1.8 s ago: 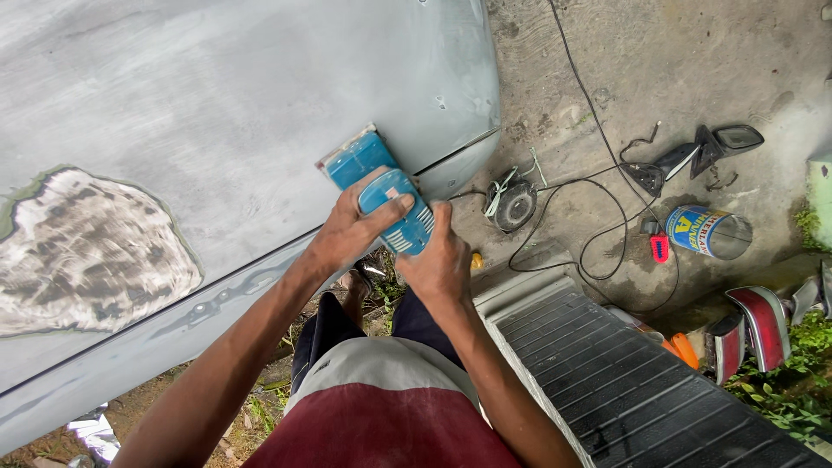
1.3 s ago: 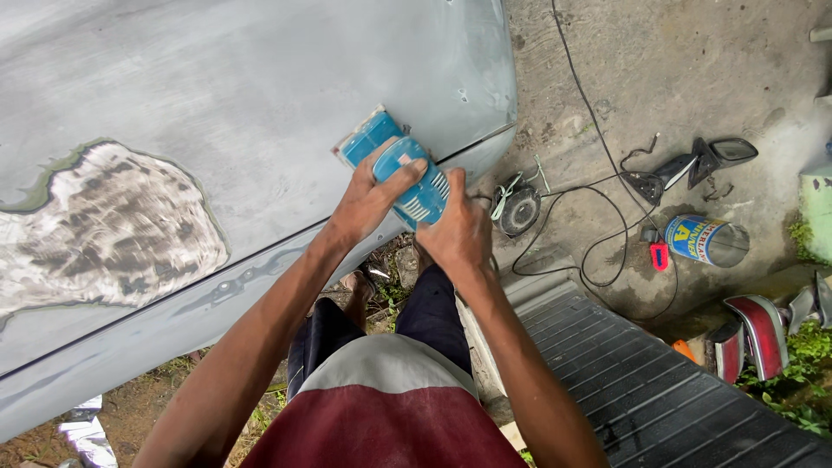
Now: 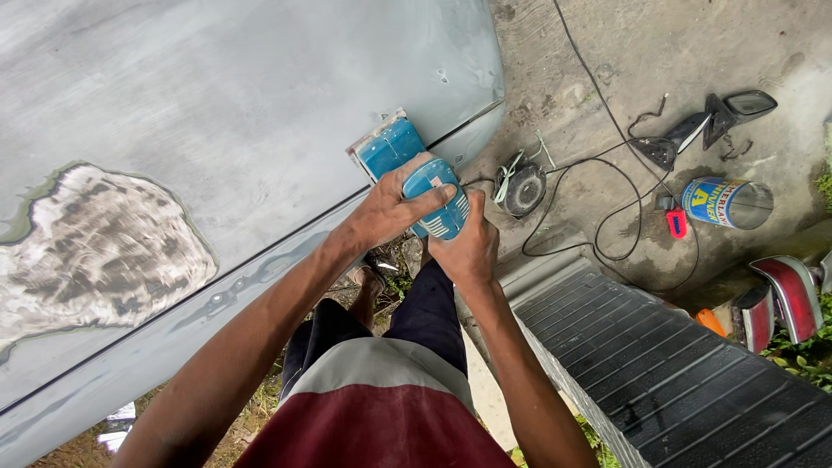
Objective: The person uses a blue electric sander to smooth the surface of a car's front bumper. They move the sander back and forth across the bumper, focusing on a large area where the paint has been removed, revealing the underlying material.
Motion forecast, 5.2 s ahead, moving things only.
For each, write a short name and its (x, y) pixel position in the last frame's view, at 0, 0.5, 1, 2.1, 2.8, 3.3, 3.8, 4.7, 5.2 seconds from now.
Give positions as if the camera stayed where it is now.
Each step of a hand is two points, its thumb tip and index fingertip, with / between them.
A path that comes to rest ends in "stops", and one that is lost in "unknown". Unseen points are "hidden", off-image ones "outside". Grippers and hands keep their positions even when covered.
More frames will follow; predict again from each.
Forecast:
blue electric sander: (413, 178) (393, 182) (291, 267) (246, 327) outside (172, 435) (129, 414) (93, 444) (96, 384)
left hand: (455, 192)/(450, 185) (426, 192)/(426, 181) (290, 268)/(303, 260) (221, 365)/(218, 349) outside outside/(132, 456) (92, 441)/outside outside (100, 424)/(121, 405)
right hand: (445, 224)/(461, 195) (427, 231)/(443, 195) (344, 297)/(331, 257) (331, 318)/(289, 294) outside (265, 437)/(196, 419) (204, 448)/(201, 377) (147, 458)/(165, 421) (174, 413)/(174, 371)

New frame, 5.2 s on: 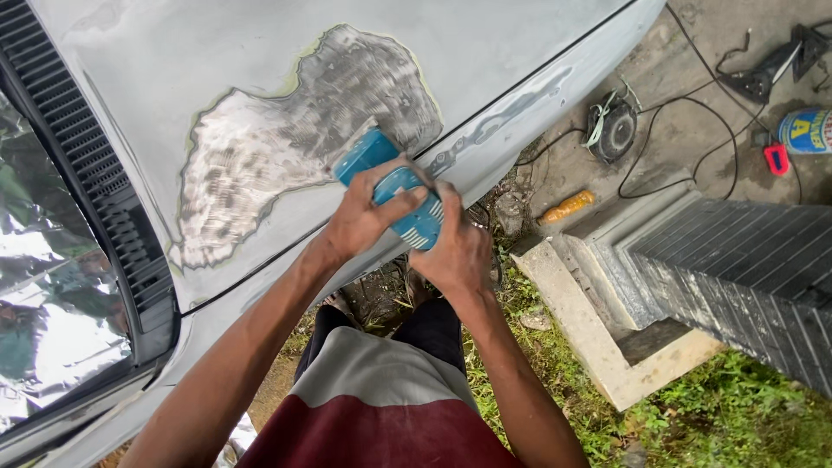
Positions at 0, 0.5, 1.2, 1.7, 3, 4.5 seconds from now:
blue electric sander: (391, 186) (276, 315) (410, 245) (472, 183) (366, 296) (397, 286)
left hand: (430, 190)/(437, 183) (301, 359)/(309, 331) (415, 299)/(426, 235) (478, 238)/(483, 171) (353, 304)/(369, 271) (379, 288)/(374, 272)
right hand: (426, 244)/(442, 187) (308, 350)/(328, 313) (404, 284)/(444, 257) (470, 227)/(506, 193) (381, 308)/(393, 292) (437, 298)/(388, 290)

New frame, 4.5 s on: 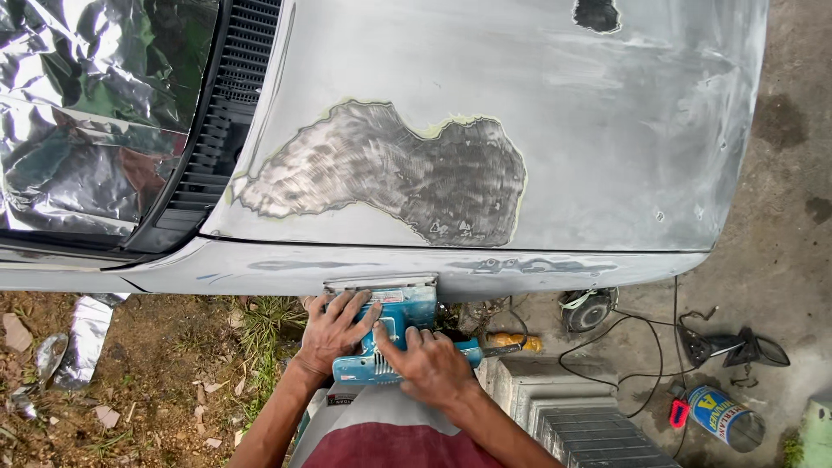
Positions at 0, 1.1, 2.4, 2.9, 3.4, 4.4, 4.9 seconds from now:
blue electric sander: (387, 330) (396, 341) (291, 303) (361, 303) (436, 314) (411, 321) (342, 323)
left hand: (370, 319)/(378, 305) (387, 352)/(385, 322) (273, 293)/(270, 290) (354, 290)/(339, 287) (420, 304)/(419, 297) (386, 307)/(386, 301) (325, 308)/(319, 301)
right hand: (411, 363)/(380, 329) (432, 369)/(397, 335) (281, 310)/(254, 304) (384, 305)/(342, 297) (474, 333)/(427, 311) (442, 333)/(395, 317) (349, 328)/(320, 318)

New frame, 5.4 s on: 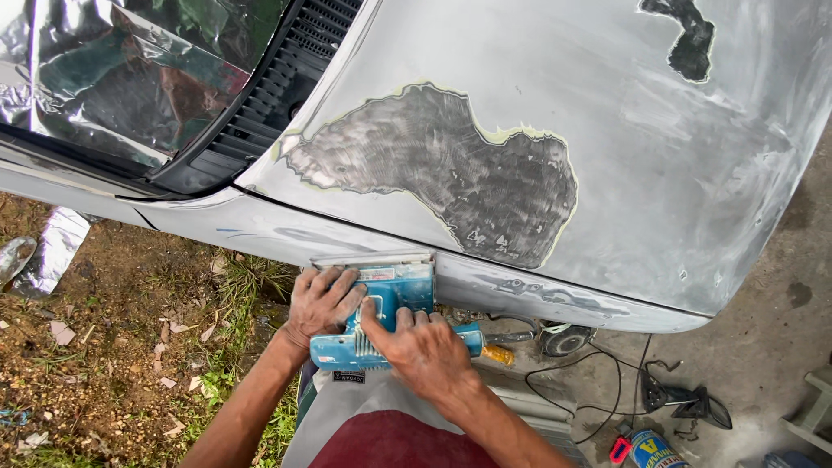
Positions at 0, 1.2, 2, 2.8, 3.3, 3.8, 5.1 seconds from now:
blue electric sander: (381, 313) (330, 304) (415, 321) (344, 317) (403, 326) (448, 334) (383, 322)
left hand: (363, 294)/(363, 285) (308, 283)/(315, 275) (391, 309)/(406, 299) (320, 303)/(333, 290) (382, 319)/(391, 305) (433, 322)/(438, 314) (367, 311)/(375, 302)
right hand: (410, 328)/(370, 304) (336, 320)/(308, 303) (439, 362)/(408, 320) (360, 335)/(334, 312) (421, 373)/(398, 325) (467, 378)/(443, 332) (403, 363)/(380, 320)

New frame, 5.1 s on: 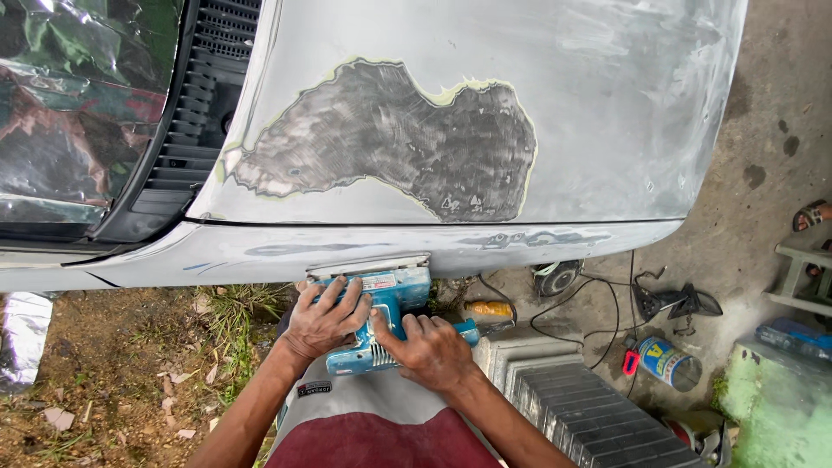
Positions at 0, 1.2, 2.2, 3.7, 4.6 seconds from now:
blue electric sander: (381, 316) (450, 315) (397, 325) (436, 313) (473, 315)
left hand: (363, 310)/(368, 298) (436, 305)/(437, 300) (381, 318)/(380, 308) (425, 306)/(432, 291) (465, 303)/(474, 293)
right hand: (411, 349)/(377, 315) (483, 333)/(446, 316) (427, 351)/(391, 327) (450, 354)/(438, 307) (487, 349)/(478, 305)

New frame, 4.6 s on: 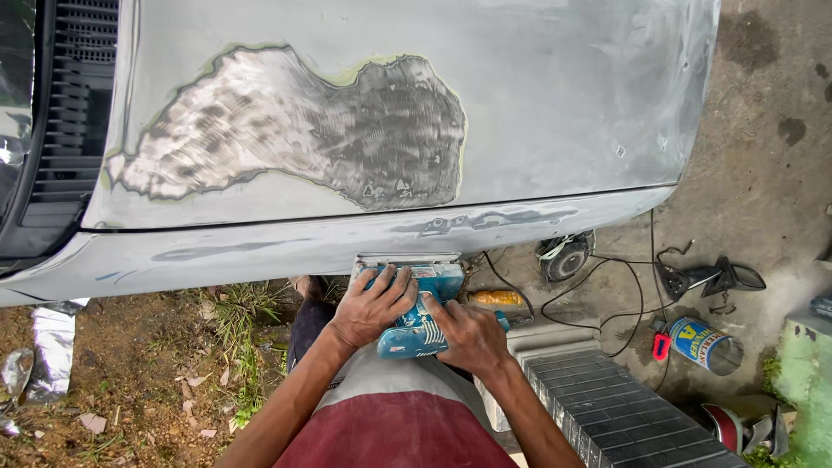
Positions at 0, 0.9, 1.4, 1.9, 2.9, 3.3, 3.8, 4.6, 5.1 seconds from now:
blue electric sander: (419, 306) (340, 309) (380, 300) (445, 288) (326, 307) (340, 299) (418, 259) (308, 278) (413, 257)
left hand: (404, 294)/(415, 283) (317, 298)/(325, 288) (358, 292)/(369, 279) (428, 282)/(439, 268) (301, 299)/(314, 281) (330, 294)/(335, 267) (400, 294)/(435, 256) (321, 320)/(336, 269) (423, 290)/(439, 248)
right hand: (445, 340)/(422, 295) (351, 335)/(327, 313) (412, 332)/(378, 300) (483, 325)/(441, 280) (354, 348)/(319, 305) (360, 334)/(340, 291) (414, 310)/(447, 277) (328, 325)/(342, 283) (432, 312)/(450, 269)

